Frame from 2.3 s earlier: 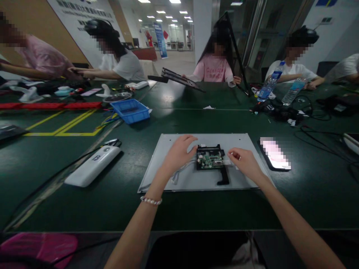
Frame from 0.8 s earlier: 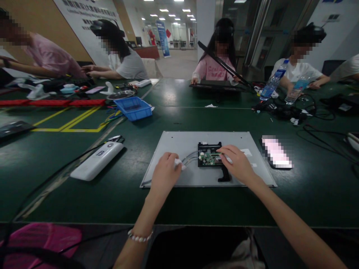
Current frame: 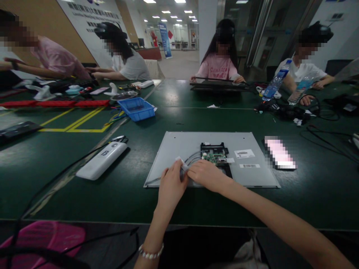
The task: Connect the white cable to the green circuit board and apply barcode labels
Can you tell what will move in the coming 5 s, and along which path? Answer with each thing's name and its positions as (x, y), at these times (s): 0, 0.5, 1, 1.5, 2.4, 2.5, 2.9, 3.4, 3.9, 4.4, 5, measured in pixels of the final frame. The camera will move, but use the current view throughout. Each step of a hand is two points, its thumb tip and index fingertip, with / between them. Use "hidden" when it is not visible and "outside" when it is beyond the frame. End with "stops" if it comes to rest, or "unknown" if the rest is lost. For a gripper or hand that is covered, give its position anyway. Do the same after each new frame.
long white tape strip: (182, 164) (183, 164) (186, 166) (182, 161) (174, 153) (173, 153) (174, 152) (174, 152) (174, 152) (175, 153) (180, 154)
small white tape square: (207, 143) (207, 143) (207, 143) (207, 143) hidden hidden hidden (235, 147) stops
left hand: (184, 174)/(185, 163) (189, 173)/(184, 162) (190, 172)/(189, 161) (183, 158)/(187, 156) (182, 162)/(185, 162) (182, 162)/(185, 162) (182, 162)/(185, 161) (183, 162)/(185, 160) (185, 166)/(185, 159) (181, 163)/(184, 162) (184, 163)/(188, 160)
right hand: (194, 177)/(193, 178) (205, 170)/(201, 171) (233, 158)/(230, 153) (244, 153)/(242, 152) (207, 146)/(205, 144) (208, 145)/(206, 144) (231, 139)/(228, 139) (243, 150)/(237, 144) (245, 157)/(241, 153) stops

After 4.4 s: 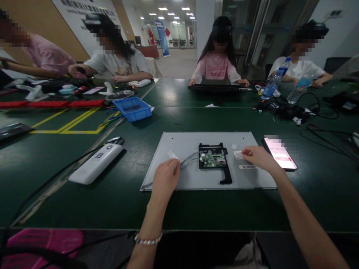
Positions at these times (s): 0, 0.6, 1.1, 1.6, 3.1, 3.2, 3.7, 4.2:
long white tape strip: (173, 155) (178, 156) (180, 157) (181, 159) (183, 161) (185, 164) (172, 152) (172, 152)
left hand: (179, 166)/(182, 164) (182, 166)/(186, 163) (183, 168)/(188, 165) (186, 167)/(188, 167) (186, 167)/(186, 162) (190, 169)/(188, 162) (180, 157)/(184, 154) (196, 155)/(195, 150)
right hand: (244, 156)/(242, 156) (244, 156)/(242, 156) (244, 155)/(242, 155) (245, 154)/(243, 152) (247, 153)/(245, 151) (247, 152)/(245, 151) (237, 150)/(235, 147) (237, 148)/(235, 149)

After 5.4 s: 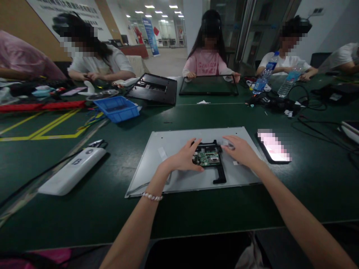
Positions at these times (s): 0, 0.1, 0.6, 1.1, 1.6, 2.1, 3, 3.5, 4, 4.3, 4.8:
small white tape square: (225, 143) (225, 143) (224, 142) (223, 142) hidden hidden hidden (197, 141) stops
right hand: (223, 148)/(220, 138) (219, 156)/(216, 138) (223, 153)/(219, 138) (226, 145)/(223, 145) (223, 140)/(220, 139) (201, 143)/(199, 144) (200, 144)/(197, 146) (210, 142)/(205, 140) (240, 149)/(236, 144) (239, 149)/(236, 147) (229, 154)/(226, 154)

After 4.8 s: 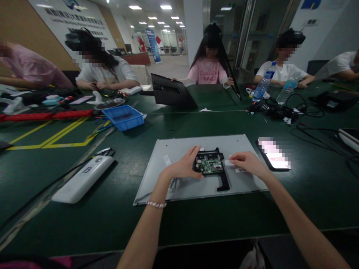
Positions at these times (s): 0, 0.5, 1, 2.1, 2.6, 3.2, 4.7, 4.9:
long white tape strip: (167, 160) (167, 160) (167, 160) (167, 160) (169, 164) stops
left hand: (202, 178)/(200, 146) (207, 175)/(204, 146) (224, 175)/(230, 168) (210, 158)/(213, 154) (167, 160)/(167, 152) (165, 158)/(168, 157) (164, 161)/(168, 159) (164, 162)/(167, 159)

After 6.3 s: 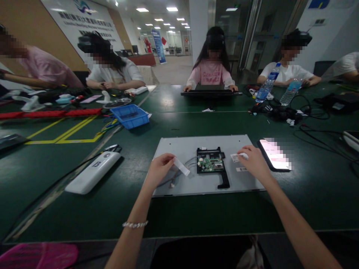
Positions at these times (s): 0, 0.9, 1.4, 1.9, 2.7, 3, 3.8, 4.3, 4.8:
long white tape strip: (182, 167) (183, 170) (186, 173) hidden hidden hidden (182, 169) (175, 161) (172, 159)
left hand: (175, 160)/(177, 160) (182, 169)/(183, 167) (185, 173)/(182, 168) (200, 150)/(199, 142) (203, 152)/(202, 145) (204, 153)/(203, 146) (179, 165)/(180, 159) (166, 155)/(171, 152) (203, 153)/(201, 142)
right hand: (241, 156)/(238, 154) (239, 157)/(236, 155) (232, 154)/(228, 151) (206, 150)/(204, 149) (236, 150)/(229, 148) (238, 156)/(234, 151) (243, 154)/(241, 153) (235, 152)/(232, 147) (233, 148)/(230, 149)

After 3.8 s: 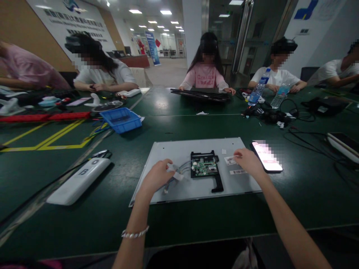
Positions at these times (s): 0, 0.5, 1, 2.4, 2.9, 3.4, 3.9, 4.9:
long white tape strip: (176, 175) (168, 167) (166, 165) stops
small white tape square: (224, 152) (224, 152) (223, 151) hidden hidden (207, 152) stops
left hand: (173, 171)/(174, 165) (159, 161)/(165, 158) (197, 159)/(195, 147) (206, 170)/(198, 151) (206, 168)/(200, 149) (205, 167)/(203, 151) (214, 173)/(218, 163) (216, 178)/(221, 169)
right hand: (236, 158)/(235, 157) (229, 156)/(226, 151) (227, 152)/(224, 153) (210, 153)/(209, 155) (237, 160)/(237, 154) (238, 162)/(236, 159) (225, 166)/(222, 165) (224, 168)/(221, 168)

